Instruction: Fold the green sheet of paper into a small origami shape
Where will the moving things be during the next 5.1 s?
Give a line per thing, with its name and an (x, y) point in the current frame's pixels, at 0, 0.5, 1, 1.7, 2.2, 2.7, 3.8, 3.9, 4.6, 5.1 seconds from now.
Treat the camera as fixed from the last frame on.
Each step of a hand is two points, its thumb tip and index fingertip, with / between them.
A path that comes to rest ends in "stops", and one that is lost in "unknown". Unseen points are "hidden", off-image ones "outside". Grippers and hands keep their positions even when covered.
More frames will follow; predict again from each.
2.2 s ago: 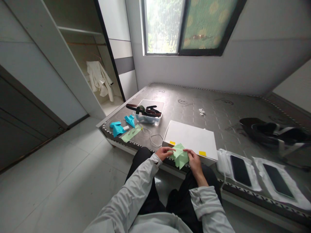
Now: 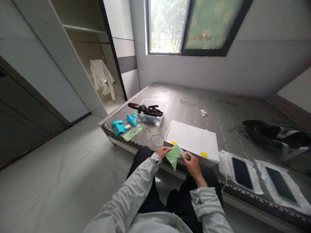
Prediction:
green origami paper: (174, 155) (176, 156) (178, 154) (180, 161) (178, 155) (177, 151) (178, 157) (178, 155) (182, 155) (178, 155)
left hand: (173, 147)/(173, 151) (174, 151)/(174, 148) (175, 160)/(177, 153) (177, 154)/(176, 150) (179, 154)/(178, 152) (178, 151)/(177, 148) (178, 155)/(180, 153) (178, 155)/(180, 151) (177, 158)/(182, 150) (176, 152)/(173, 148)
right hand: (181, 153)/(183, 159) (183, 155)/(180, 152) (185, 155)/(181, 150) (180, 154)/(178, 153) (183, 152)/(184, 147) (176, 157)/(176, 147) (179, 155)/(175, 152) (178, 156)/(175, 152) (182, 156)/(178, 160) (182, 157)/(177, 149)

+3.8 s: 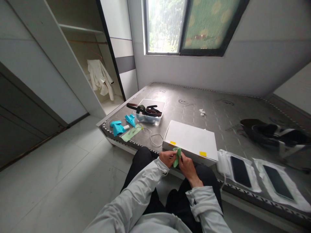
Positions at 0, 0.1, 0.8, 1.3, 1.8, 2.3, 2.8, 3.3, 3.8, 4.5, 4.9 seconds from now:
left hand: (177, 155)/(179, 153) (177, 155)/(179, 151) (176, 158)/(181, 149) (176, 152)/(172, 148) (170, 154)/(175, 152) (171, 154)/(174, 146) (173, 154)/(176, 148) (175, 151)/(175, 148) (175, 150)/(175, 150) (175, 152)/(174, 150) (176, 150)/(174, 146)
right hand: (178, 155)/(175, 152) (177, 156)/(174, 152) (181, 156)/(177, 159) (181, 157)/(176, 149) (181, 156)/(178, 147) (178, 158)/(175, 148) (182, 159)/(177, 148) (179, 156)/(178, 148) (183, 151)/(182, 149) (182, 151)/(180, 151) (183, 151)/(183, 147)

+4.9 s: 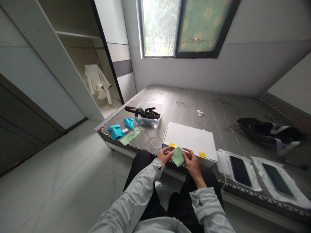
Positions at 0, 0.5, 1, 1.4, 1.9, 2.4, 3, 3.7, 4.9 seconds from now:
left hand: (175, 152)/(173, 148) (179, 163)/(184, 155) (177, 158)/(177, 157) (175, 153)/(173, 151) (178, 158)/(175, 154) (176, 155)/(172, 156) (176, 154)/(172, 155) (173, 150)/(169, 151) (175, 153)/(175, 151)
right hand: (182, 152)/(182, 149) (181, 152)/(178, 152) (183, 152)/(181, 147) (178, 156)/(177, 148) (180, 154)/(182, 151) (184, 152)/(184, 151) (179, 155)/(183, 153) (179, 154)/(180, 151) (175, 158)/(175, 149)

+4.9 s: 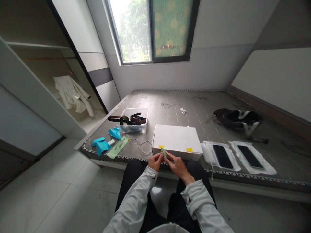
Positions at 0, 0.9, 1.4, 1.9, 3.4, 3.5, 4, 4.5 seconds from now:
left hand: (164, 155)/(164, 153) (163, 156)/(165, 155) (163, 156)/(164, 154) (161, 152)/(161, 153) (159, 151)/(158, 153) (159, 150)/(158, 152) (168, 157)/(167, 157) (164, 153)/(164, 155)
right hand: (165, 160)/(163, 150) (170, 158)/(166, 155) (168, 155)/(168, 152) (171, 151)/(171, 152) (170, 153)/(173, 145) (169, 154)/(172, 145) (167, 157)/(168, 153) (172, 151)/(172, 157)

